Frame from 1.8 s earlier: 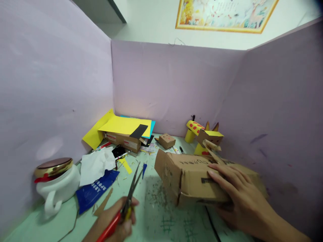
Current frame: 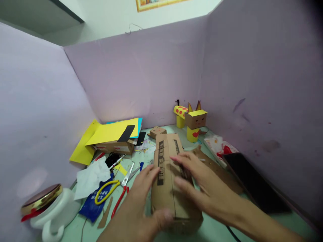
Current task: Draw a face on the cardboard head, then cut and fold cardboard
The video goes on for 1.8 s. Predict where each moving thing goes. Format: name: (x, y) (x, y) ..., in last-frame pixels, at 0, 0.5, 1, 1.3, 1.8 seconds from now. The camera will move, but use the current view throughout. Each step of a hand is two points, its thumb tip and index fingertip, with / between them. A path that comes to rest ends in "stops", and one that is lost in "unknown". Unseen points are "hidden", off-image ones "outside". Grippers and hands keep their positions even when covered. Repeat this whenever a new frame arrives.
left hand: (165, 206)/(158, 168) (167, 212)/(168, 178) (160, 208)/(172, 181) (162, 201)/(168, 181) (160, 196)/(162, 167)
right hand: (177, 181)/(169, 161) (176, 223)/(172, 174) (183, 209)/(173, 181) (188, 208)/(174, 190) (193, 189)/(184, 163)

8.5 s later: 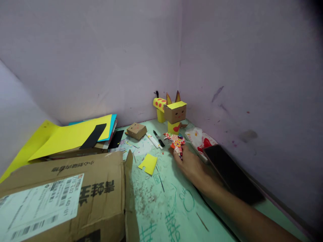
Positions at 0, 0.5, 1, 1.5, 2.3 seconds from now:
large cardboard shipping box: hidden hidden (125, 192) (141, 188) (141, 184)
right hand: (177, 151)/(180, 150) (173, 148)/(181, 147) (169, 164)/(167, 157) (165, 178)/(167, 175) (165, 174)/(168, 169)

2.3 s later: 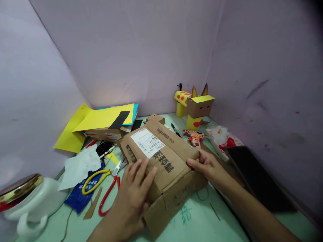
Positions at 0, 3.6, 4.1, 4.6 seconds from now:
right hand: (185, 160)/(186, 157) (190, 169)/(194, 168) (190, 168)/(194, 168) (187, 171)/(190, 170)

